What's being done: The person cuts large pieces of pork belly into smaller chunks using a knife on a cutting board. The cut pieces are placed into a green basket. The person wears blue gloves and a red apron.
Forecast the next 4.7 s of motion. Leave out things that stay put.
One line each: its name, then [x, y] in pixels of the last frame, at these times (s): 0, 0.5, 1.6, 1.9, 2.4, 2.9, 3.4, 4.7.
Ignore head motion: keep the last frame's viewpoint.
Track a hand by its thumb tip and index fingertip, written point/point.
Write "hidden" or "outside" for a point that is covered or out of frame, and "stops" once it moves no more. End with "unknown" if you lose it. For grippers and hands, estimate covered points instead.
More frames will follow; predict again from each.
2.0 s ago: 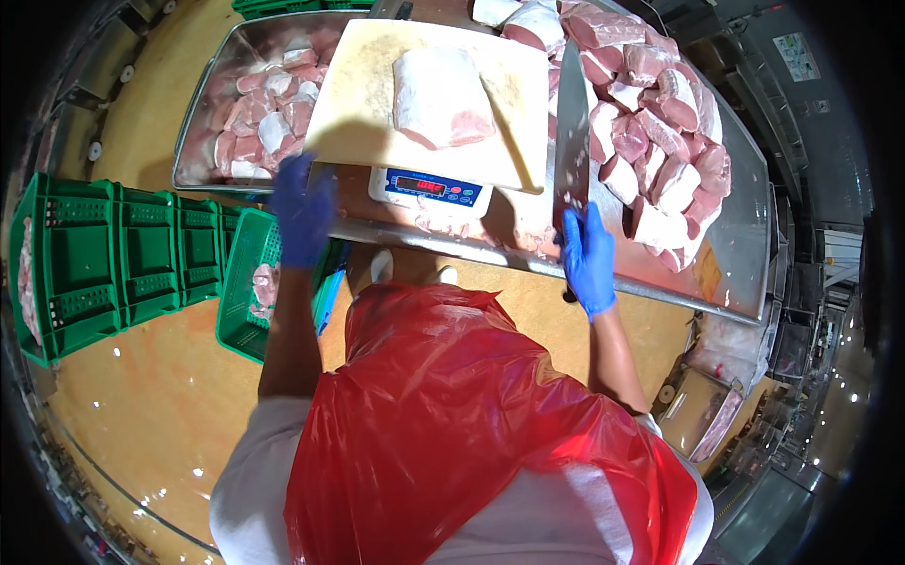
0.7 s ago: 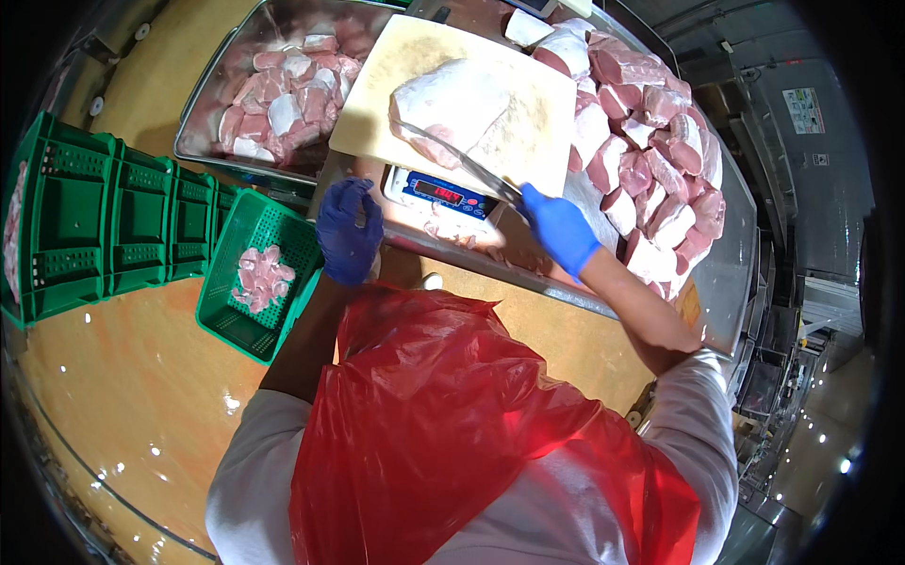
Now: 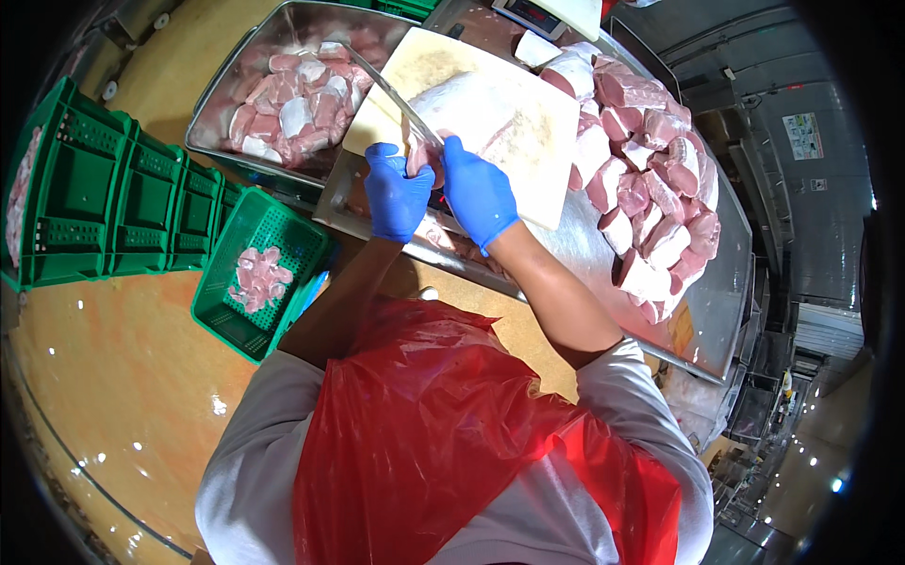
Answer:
large butcher knife: [413, 117] [505, 208] [529, 178] [438, 117] [527, 197] [449, 148] [584, 168] [445, 92]
fat-capped pork chunk: [460, 113] [459, 118] [501, 118] [496, 111] stops
pink pork slice: [421, 155] [402, 173] hidden hidden hidden hidden hidden hidden
left hand: [425, 164]/[396, 150] [394, 192]/[383, 176] [439, 160]/[451, 119] [402, 202]/[409, 185] [409, 175]/[410, 161] [434, 175]/[434, 169] [342, 189]/[335, 163] [464, 137]/[458, 137]
right hand: [453, 174]/[453, 155] [561, 265]/[561, 244] [539, 239]/[548, 236] [478, 165]/[484, 158] [580, 238]/[580, 229] [491, 187]/[489, 169] [575, 219]/[576, 218] [490, 142]/[494, 130]

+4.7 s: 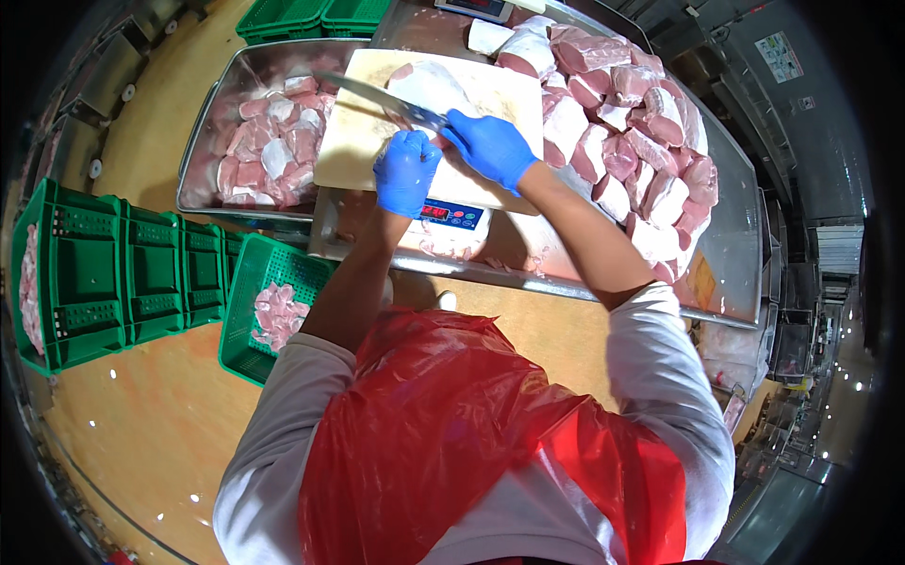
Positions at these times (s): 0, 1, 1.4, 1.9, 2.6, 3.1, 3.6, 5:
large butcher knife: [399, 106] [489, 148] [581, 175] [561, 173] [432, 139] [539, 147] [456, 152] [595, 161]
fat-capped pork chunk: [428, 96] [428, 96] [428, 96] [472, 130] [454, 123] [454, 123] [454, 123] [468, 123]
left hand: [430, 144]/[424, 146] [411, 182]/[409, 175] [319, 209]/[310, 186] [447, 146]/[486, 104] [379, 217]/[384, 203] [477, 187]/[475, 159] [454, 193]/[455, 174] [497, 135]/[488, 87]
right hand: [454, 143]/[457, 130] [538, 165]/[535, 155] [583, 223]/[585, 219] [564, 227]/[569, 223] [480, 171]/[484, 161] [564, 202]/[572, 196] [506, 182]/[505, 170] [581, 214]/[580, 209]

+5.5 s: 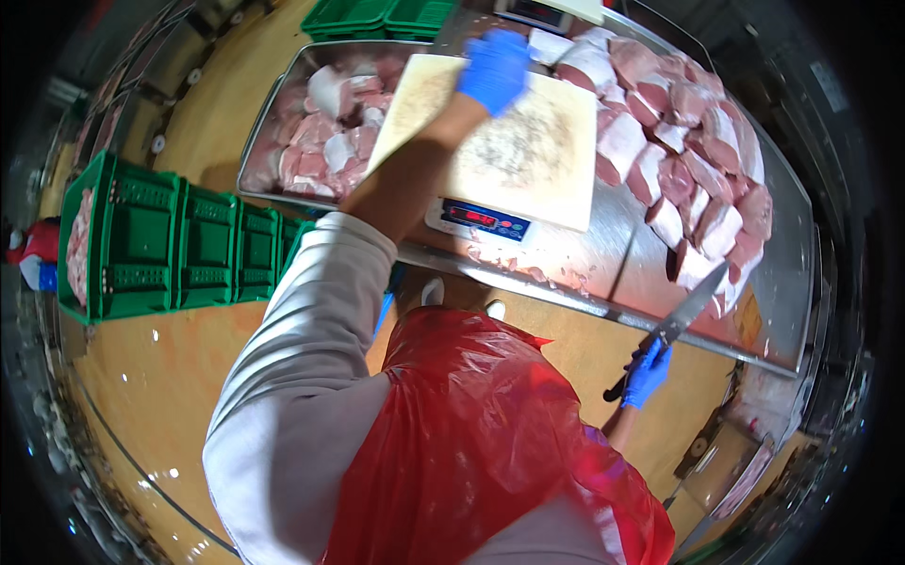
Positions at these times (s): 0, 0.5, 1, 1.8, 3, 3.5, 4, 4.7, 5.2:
large butcher knife: [674, 323] [644, 416] [651, 392] [534, 164] [481, 176] [505, 200] [570, 237] [605, 165] [467, 118]
long fat-capped pork chunk: [619, 147] [611, 131] [602, 150] [484, 138] [484, 138] [484, 138] [484, 138] [507, 137] [484, 128]
pink pork strip: hidden hidden hidden hidden [456, 187] [438, 200] [376, 244] hidden hidden
left hand: [516, 71]/[527, 55] [618, 174]/[608, 131] [624, 145]/[617, 151] [437, 199]/[434, 179] [442, 206]/[439, 196] [429, 222]/[416, 203] [371, 255]/[366, 249] [490, 174]/[510, 111] [435, 214]/[437, 195]
right hand: [656, 337]/[651, 335] [622, 430]/[617, 431] [634, 408]/[626, 410] [553, 222]/[561, 218] [536, 219]/[537, 204] [558, 257]/[561, 243] [617, 280]/[621, 266] [584, 223]/[592, 211] [493, 169]/[501, 153]

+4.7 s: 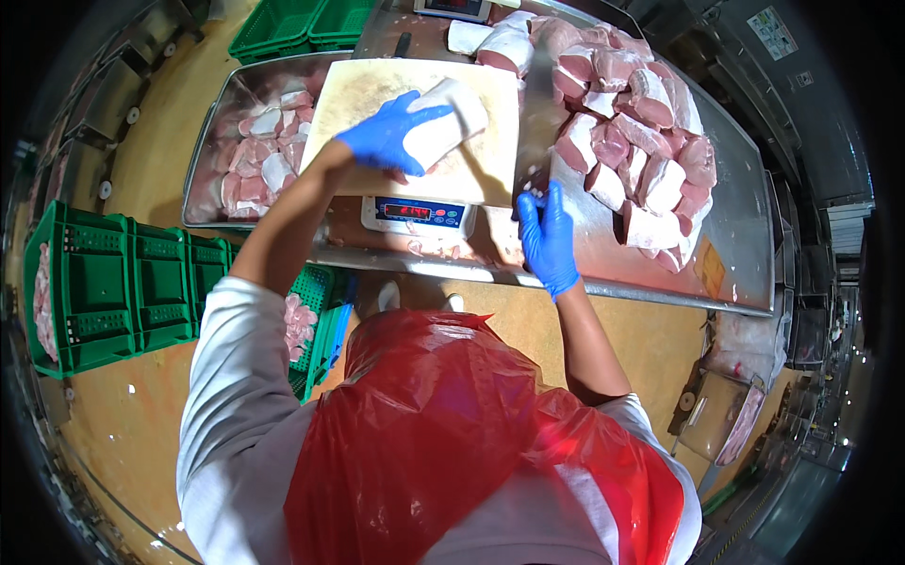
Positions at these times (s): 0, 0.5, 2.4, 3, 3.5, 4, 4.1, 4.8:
large butcher knife: [534, 141] [395, 114] [503, 205] [553, 206] [572, 235] [569, 249] [559, 243] [554, 158]
long fat-capped pork chunk: [434, 127] [407, 118] [407, 118] [442, 115] [444, 123] [443, 126] [442, 125] [435, 122]
left hand: [424, 167]/[439, 103] [373, 210]/[372, 192] [253, 302]/[248, 293] [401, 109]/[400, 82] [460, 131]/[458, 97] [463, 134]/[458, 91] [460, 140]/[455, 92] [430, 150]/[460, 93]
right hand: [520, 199]/[528, 187] [425, 160]/[432, 143] [515, 262]/[525, 255] [542, 259]/[551, 256] [554, 283]/[563, 282] [547, 296]/[554, 296] [542, 287]/[549, 287] [547, 199]/[554, 198]

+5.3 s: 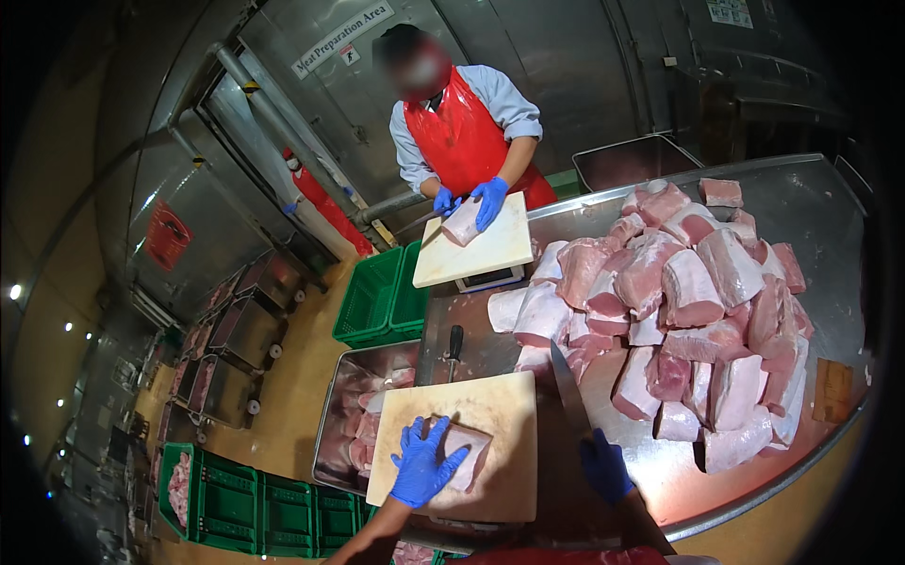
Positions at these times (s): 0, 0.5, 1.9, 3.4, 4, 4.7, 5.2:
large butcher knife: [574, 407] [586, 406] [416, 465] [484, 513] [498, 518] [519, 465] [433, 460]
long fat-capped pork chunk: [455, 455] [445, 447] [468, 443] [468, 443] [468, 443] [465, 451] [445, 471]
thin pork sliver: hidden hidden hidden [428, 493] [396, 513] hidden hidden
left hand: [467, 455]/[450, 422] [464, 491]/[478, 466] [429, 492]/[423, 484] [432, 489]/[420, 487] [394, 515]/[389, 524] [461, 476]/[466, 425] [427, 489]/[415, 480]
right hand: [584, 446]/[589, 442] [593, 447]/[598, 441] [439, 502]/[438, 495] [521, 552]/[519, 541] [538, 550]/[534, 533] [510, 507]/[517, 487] [454, 491]/[457, 482]

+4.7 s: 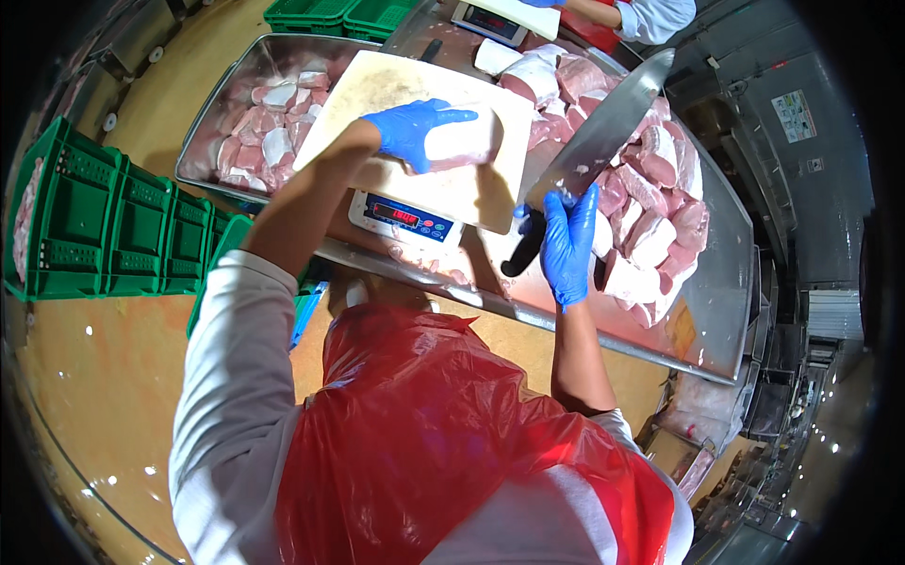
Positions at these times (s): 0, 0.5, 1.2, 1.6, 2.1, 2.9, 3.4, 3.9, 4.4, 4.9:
large butcher knife: [587, 153] [437, 125] [477, 210] [403, 108] [488, 252] [584, 216] [525, 206] [415, 145] [463, 175] [443, 207]
pork end slice: hidden hidden [407, 143] [396, 147] [324, 214] hidden hidden hidden hidden hidden
lean pork strip: hidden hidden hidden hidden hidden hidden hidden [405, 157] [409, 162] [396, 172]
left hand: [432, 165]/[467, 112] [399, 162]/[394, 146] [407, 151]/[388, 131] [400, 163]/[379, 142] [306, 220]/[306, 193] [291, 118]/[285, 101] [384, 154]/[399, 132] [320, 185]/[323, 171] [403, 156]/[400, 145] [376, 168]/[369, 166]
right hand: [552, 194]/[557, 179] [446, 170]/[455, 160] [497, 273]/[504, 256] [416, 162]/[425, 147] [512, 311]/[523, 297] [566, 259]/[573, 251] [514, 258]/[521, 255] [435, 207]/[447, 200] [478, 241]/[486, 232] [472, 258]/[473, 238]

